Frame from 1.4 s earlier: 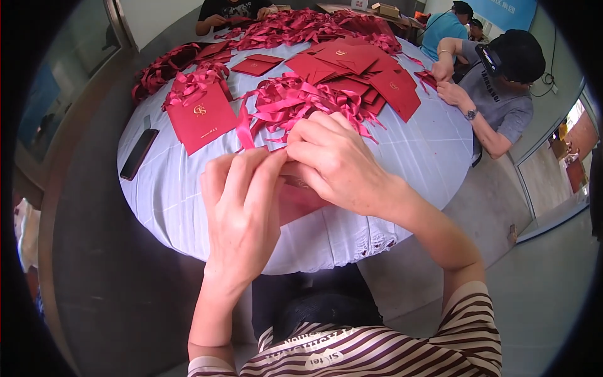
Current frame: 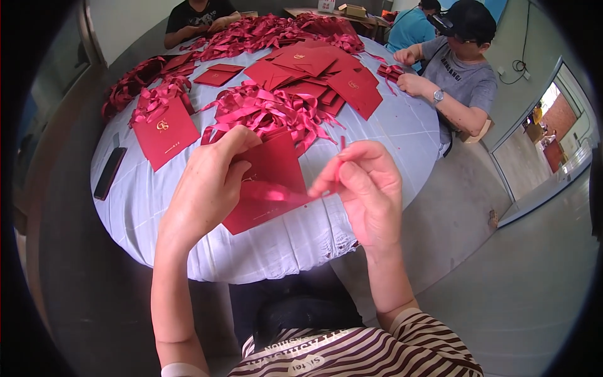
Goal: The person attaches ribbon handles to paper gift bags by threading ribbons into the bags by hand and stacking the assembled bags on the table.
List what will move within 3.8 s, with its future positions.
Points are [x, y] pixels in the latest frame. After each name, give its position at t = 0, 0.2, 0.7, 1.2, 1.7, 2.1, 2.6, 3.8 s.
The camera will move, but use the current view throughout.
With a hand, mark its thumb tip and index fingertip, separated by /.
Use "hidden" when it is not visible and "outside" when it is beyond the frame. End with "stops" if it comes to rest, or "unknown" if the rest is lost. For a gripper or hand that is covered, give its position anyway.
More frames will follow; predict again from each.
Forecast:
pink satin ribbon: [287, 195] [276, 211] [265, 198] [270, 197] [288, 183] [293, 182] [286, 178] [278, 193]
left hand: [239, 164]/[249, 142] [234, 163]/[246, 142] [249, 161]/[257, 149] [246, 168]/[256, 152] [245, 169]/[254, 155] [253, 174]/[258, 158] [255, 170]/[259, 153] [260, 177]/[267, 160]
right hand: [345, 169]/[335, 151] [328, 181]/[320, 153] [282, 175]/[280, 168] [277, 175]/[281, 171] [276, 177]/[282, 171] [277, 177]/[285, 173] [281, 174]/[285, 170] [282, 173]/[292, 175]

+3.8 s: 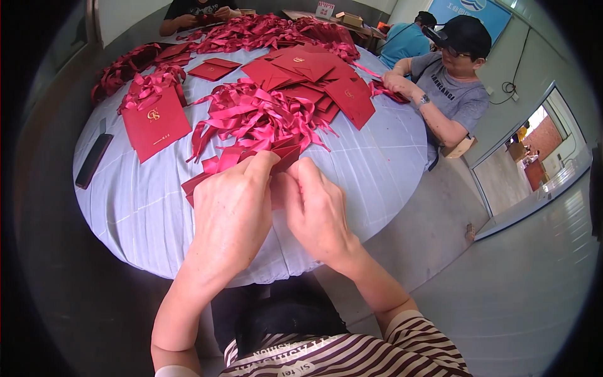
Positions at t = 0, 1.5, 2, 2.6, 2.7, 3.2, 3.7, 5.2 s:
red paper gift bag: [254, 181] [263, 189] [269, 189] [268, 194] [273, 191] [273, 188] [251, 187] [253, 197]
pink satin ribbon: [278, 196] [301, 209] [295, 200] [258, 150] [264, 144] [269, 136] [275, 171] [286, 150]
left hand: [262, 178]/[271, 162] [264, 188]/[265, 156] [261, 185]/[263, 168] [254, 184]/[259, 173] [258, 185]/[264, 175] [265, 191]/[264, 179] [267, 203]/[271, 192] [269, 224]/[275, 207]
right hand: [284, 176]/[294, 179] [282, 150]/[286, 150] [273, 162]/[278, 164] [252, 104]/[258, 117] [265, 79]/[265, 93] [273, 69]/[267, 82] [289, 149]/[286, 172] [295, 110]/[288, 108]

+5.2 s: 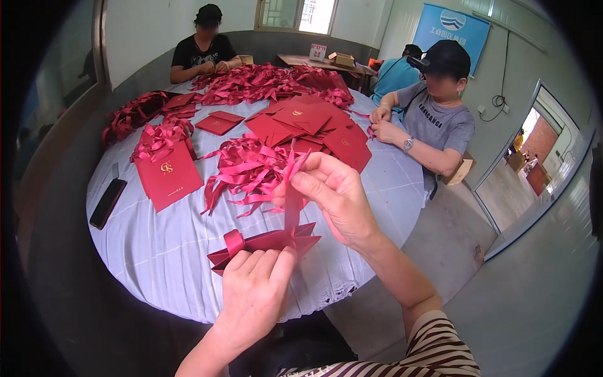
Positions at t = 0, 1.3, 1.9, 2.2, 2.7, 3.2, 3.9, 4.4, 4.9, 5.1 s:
red paper gift bag: [266, 247] [268, 248] [261, 233] [273, 246] [271, 248] [277, 264] [280, 284] [259, 299] [247, 306] [247, 307]
pink satin ribbon: [292, 207] [301, 209] [299, 213] [292, 216] [314, 229] [266, 251] [280, 252] [253, 261] [245, 274] [241, 277]
left hand: [281, 269]/[286, 255] [285, 272]/[290, 256] [285, 246]/[280, 245] [258, 239]/[259, 226] [259, 260]/[251, 240] [281, 277]/[269, 256] [253, 266]/[254, 260] [225, 269]/[230, 265] [221, 282]/[223, 274] [219, 285]/[219, 278]
right hand: [298, 174]/[291, 171] [307, 157]/[303, 152] [315, 199]/[296, 174] [297, 234]/[279, 210] [320, 233]/[292, 210] [265, 254]/[259, 243] [253, 241]/[242, 219] [288, 226]/[288, 233] [272, 234]/[282, 259] [263, 245]/[266, 274]

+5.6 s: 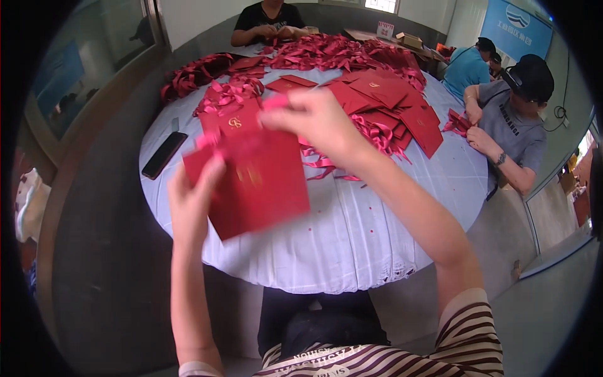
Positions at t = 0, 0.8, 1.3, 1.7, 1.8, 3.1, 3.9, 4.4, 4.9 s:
red paper gift bag: [251, 181] [236, 136] stops
pink satin ribbon: [243, 143] [226, 113] stops
red paper gift bag: [423, 128] [426, 123] [436, 138] [326, 217] [290, 237] [307, 252] [311, 222] [327, 205] [333, 201]
pink satin ribbon: hidden hidden hidden hidden hidden hidden [359, 124] [401, 182] [395, 194]
left hand: [220, 160]/[218, 152] [237, 170]/[236, 149] [303, 188]/[300, 159] [347, 218]/[319, 163] [314, 223]/[300, 167] [290, 229]/[307, 220] [294, 223]/[302, 213] [276, 204]/[285, 193] [271, 192]/[284, 178]
right hand: [266, 119]/[265, 118] [417, 141]/[430, 128] [438, 162]/[442, 156] [359, 250]/[362, 226] [350, 253]/[346, 230] [347, 223]/[344, 202] [358, 119]/[353, 110] [426, 160]/[420, 151] [391, 197]/[390, 190]

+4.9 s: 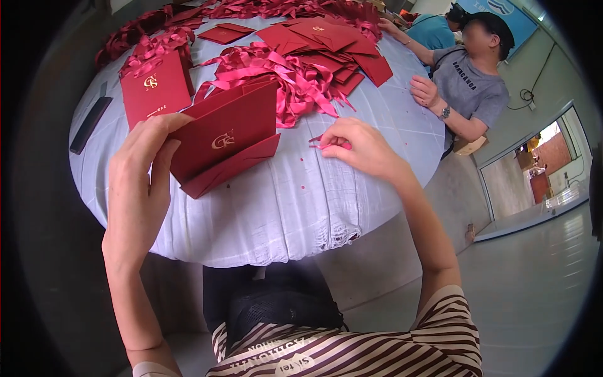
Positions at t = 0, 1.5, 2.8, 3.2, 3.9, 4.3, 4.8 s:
red paper gift bag: [226, 139] [219, 146] [239, 136] [242, 131] [248, 175] [260, 175] [284, 156]
pink satin ribbon: [334, 144] [247, 160] [287, 159] [289, 158] [266, 216] [263, 218] [260, 186]
left hand: [170, 143]/[184, 122] [194, 139]/[199, 115] [193, 167]/[203, 137] [201, 172]/[213, 138] [216, 166]/[211, 143] [217, 168]/[222, 150] [227, 177]/[227, 157]
right hand: [329, 148]/[328, 140] [217, 138]/[231, 142] [211, 154]/[216, 160] [209, 155]/[221, 159] [245, 128]/[249, 122] [244, 142]/[248, 147] [226, 73]/[230, 81]

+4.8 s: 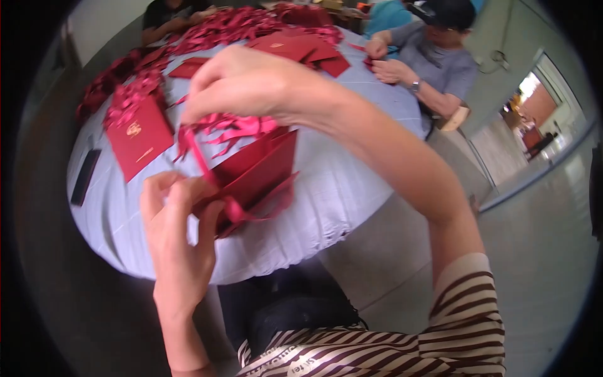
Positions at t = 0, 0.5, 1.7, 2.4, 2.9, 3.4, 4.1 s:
red paper gift bag: [250, 181] [231, 191] [215, 186] [226, 197] [230, 186] [235, 190] [246, 188]
pink satin ribbon: [236, 211] [225, 208] [239, 179] [242, 166] [247, 216] [262, 212] [289, 235]
left hand: [207, 210]/[202, 193] [179, 205]/[163, 174] [173, 166]/[167, 161] [209, 162]/[206, 155] [223, 163]/[222, 144] [227, 171]/[230, 156] [250, 199]/[260, 186]
right hand: [183, 123]/[189, 128] [156, 116]/[166, 116] [304, 196]/[301, 196] [283, 152]/[280, 142] [261, 173]/[251, 167] [252, 178]/[252, 183] [269, 197]/[265, 202]

